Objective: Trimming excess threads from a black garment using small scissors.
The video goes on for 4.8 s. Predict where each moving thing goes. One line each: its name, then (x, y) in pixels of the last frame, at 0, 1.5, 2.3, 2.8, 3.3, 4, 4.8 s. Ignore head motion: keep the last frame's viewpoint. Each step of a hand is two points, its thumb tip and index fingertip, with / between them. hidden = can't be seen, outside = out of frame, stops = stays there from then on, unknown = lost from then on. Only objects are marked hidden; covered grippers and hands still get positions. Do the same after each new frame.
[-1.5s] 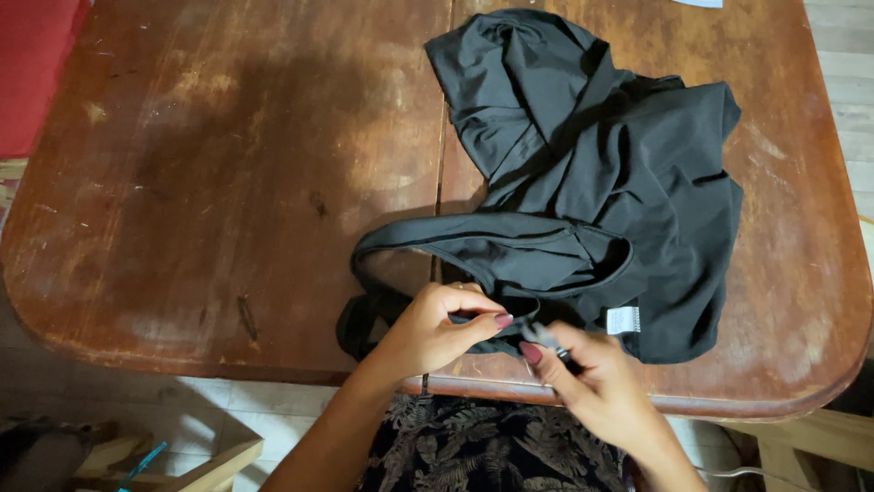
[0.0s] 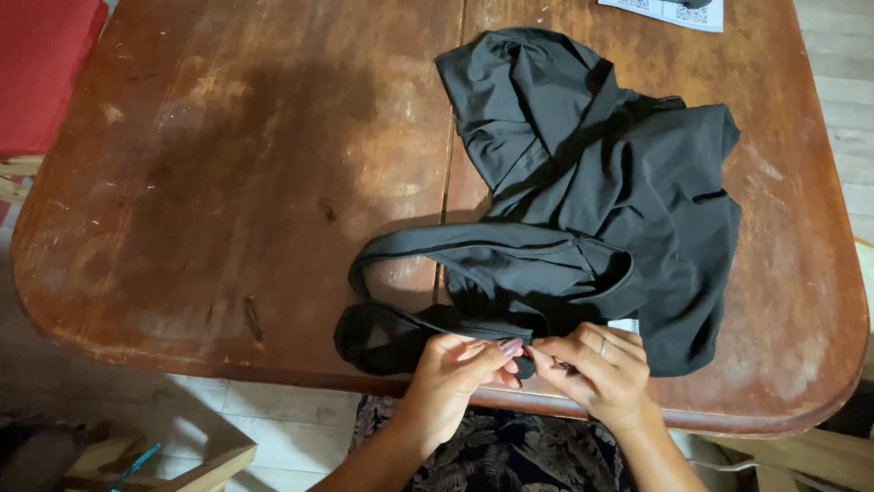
small thread scissors: (567, 366) (549, 358) (547, 355) (546, 354) (546, 354) (551, 352) (557, 349)
left hand: (514, 346)/(520, 353) (516, 344)/(521, 350) (519, 342)/(525, 344) (518, 341)/(522, 342) (517, 341)/(520, 346) (520, 345)/(522, 341) (521, 342)/(526, 336)
right hand: (529, 347)/(542, 343) (536, 362)/(530, 376) (534, 359)/(535, 364) (534, 359)/(536, 359) (533, 358)/(538, 358) (527, 350)/(540, 366) (543, 352)/(542, 347)

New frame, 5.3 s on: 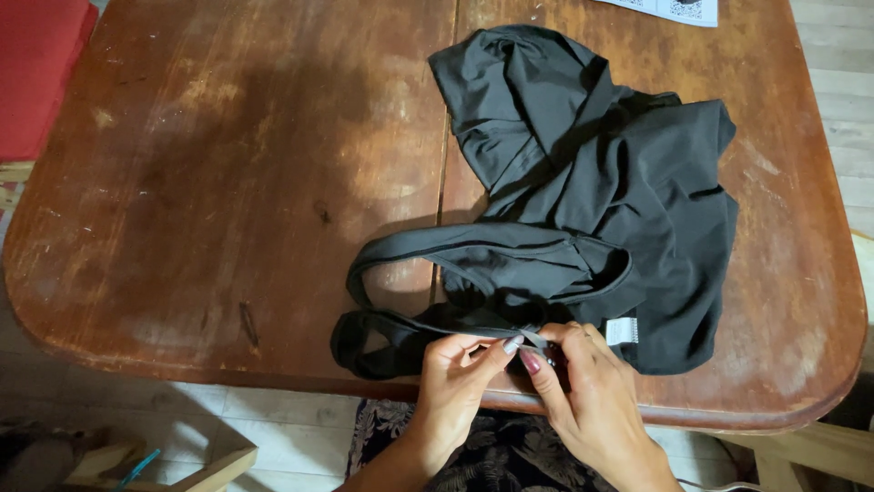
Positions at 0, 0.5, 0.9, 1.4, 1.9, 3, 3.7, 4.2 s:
black garment: (576, 206) (577, 207) (577, 206) (575, 209) (575, 209) (574, 211) (573, 195) (610, 210)
small thread scissors: (549, 350) (549, 344) (549, 340) (578, 344) (584, 343) (588, 294) (671, 292) (698, 295)
left hand: (516, 342)/(522, 337) (517, 344)/(522, 337) (519, 344)/(525, 337) (513, 341)/(515, 338) (481, 322)/(482, 346) (470, 322)/(457, 342) (453, 183)/(448, 197) (587, 249)/(569, 254)
right hand: (532, 358)/(542, 336) (536, 349)/(547, 334) (540, 346)/(546, 336) (527, 354)/(540, 311) (552, 330)/(557, 323) (559, 286)/(550, 263) (639, 295)/(661, 262) (621, 305)/(637, 294)

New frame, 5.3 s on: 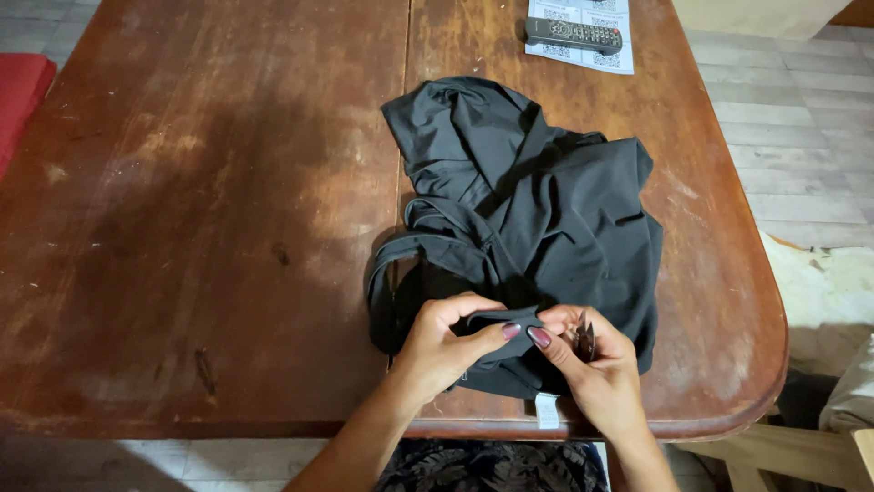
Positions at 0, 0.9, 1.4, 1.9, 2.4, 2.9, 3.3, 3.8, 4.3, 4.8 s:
small thread scissors: (584, 339) (575, 343) (571, 349) (567, 346) (576, 328) (577, 346) (615, 350) (568, 315) (592, 295) (609, 292)
left hand: (516, 327)/(513, 314) (525, 348)/(527, 340) (517, 343)/(522, 342) (518, 344)/(514, 331) (516, 349)/(517, 337) (504, 338)/(509, 339) (489, 335)/(485, 338) (515, 338)/(497, 357) (511, 340)/(461, 351) (502, 360)/(496, 360)
right hand: (539, 336)/(543, 324) (542, 338)/(535, 358) (535, 347)/(522, 354) (538, 345)/(524, 357) (557, 344)/(550, 349) (545, 355)/(530, 364) (588, 357)/(569, 361) (543, 320)/(528, 327) (567, 299)/(557, 304) (586, 295)/(573, 293)

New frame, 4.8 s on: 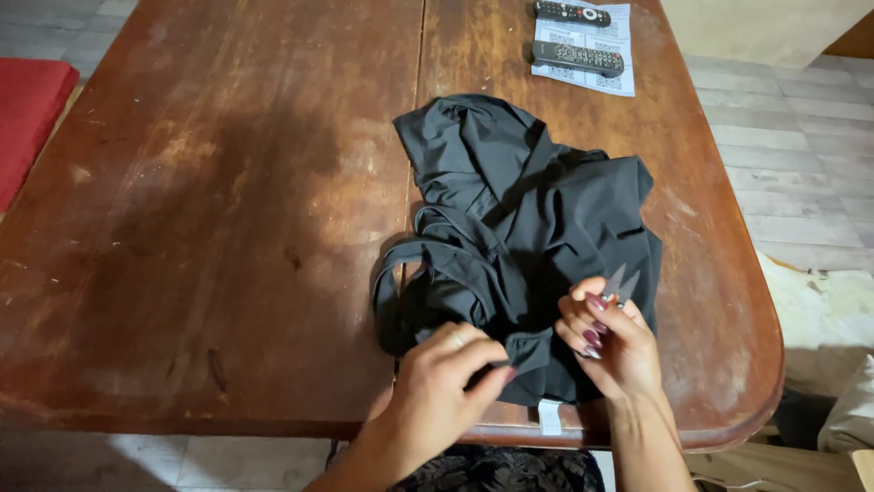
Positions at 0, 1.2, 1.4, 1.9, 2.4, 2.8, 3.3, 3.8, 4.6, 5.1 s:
small thread scissors: (612, 299) (627, 310) (637, 302) (610, 312) (603, 320) (583, 354) (599, 344) (590, 332) (583, 345) (573, 356)
left hand: (509, 361)/(504, 361) (501, 348)/(501, 347) (491, 352)/(491, 353) (535, 352)/(491, 367) (499, 352)/(493, 342) (507, 351)/(500, 349) (490, 349)/(481, 353) (553, 392)/(532, 338) (524, 349)/(521, 344) (521, 356)/(474, 360)
right hand: (589, 302)/(577, 299) (607, 314)/(595, 308) (621, 304)/(614, 300) (585, 317)/(576, 315) (574, 319)/(558, 321) (534, 344)/(584, 363) (551, 334)/(599, 358) (566, 315)/(581, 354) (548, 325)/(538, 293) (533, 350)/(568, 364)

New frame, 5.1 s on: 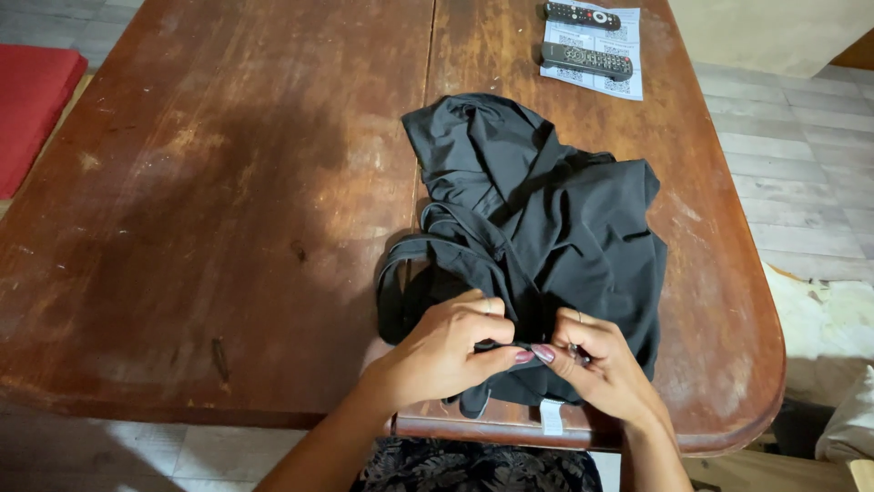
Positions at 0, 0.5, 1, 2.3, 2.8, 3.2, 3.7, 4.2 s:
small thread scissors: (579, 355) (578, 360) (592, 345) (606, 330) (607, 328) (615, 327) (609, 333) (580, 356)
left hand: (528, 353)/(481, 356) (546, 386)/(523, 362) (519, 357)/(508, 366) (528, 385)/(517, 336) (512, 365)/(505, 366) (538, 351)/(499, 363) (527, 349)/(514, 357) (520, 349)/(526, 348)
right hand: (539, 348)/(573, 363) (538, 354)/(571, 370) (545, 338)/(588, 354) (560, 319)/(600, 343) (561, 318)/(598, 345) (568, 313)/(604, 342) (563, 319)/(602, 349) (544, 350)/(549, 356)

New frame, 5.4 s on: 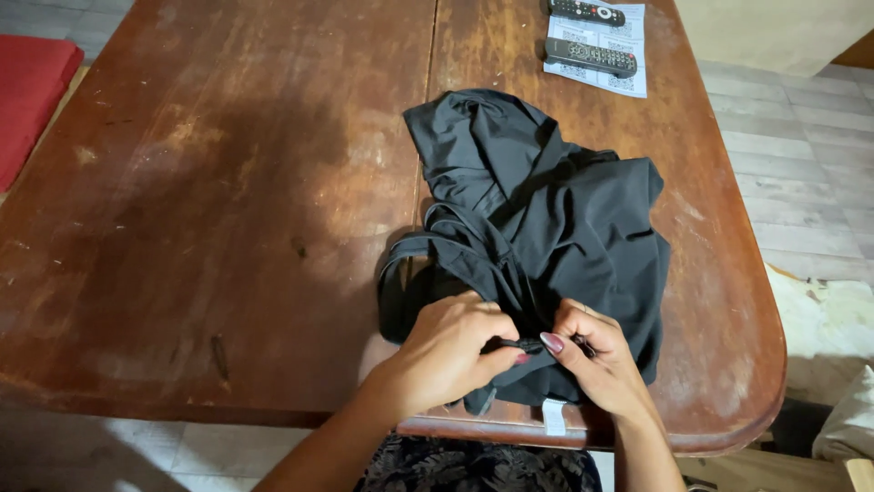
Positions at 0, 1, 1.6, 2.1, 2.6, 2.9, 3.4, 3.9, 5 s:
black garment: (534, 250) (532, 249) (531, 251) (532, 250) (536, 252) (543, 255) (558, 169) (546, 199) (502, 246)
small thread scissors: (583, 344) (570, 346) (604, 340) (625, 335) (699, 348) (711, 345) hidden hidden (618, 335)
left hand: (519, 352)/(511, 348) (536, 381)/(516, 359) (529, 348)/(480, 354) (511, 390)/(496, 335) (447, 321)/(470, 292) (481, 332)/(498, 324) (523, 14)/(543, 2) (524, 230)/(527, 237) (520, 357)/(505, 344)
right hand: (546, 333)/(568, 355) (541, 336)/(536, 351) (580, 333)/(567, 338) (596, 324)/(582, 326) (667, 332)/(646, 324) (671, 327)/(651, 320) outside/(872, 125) unknown

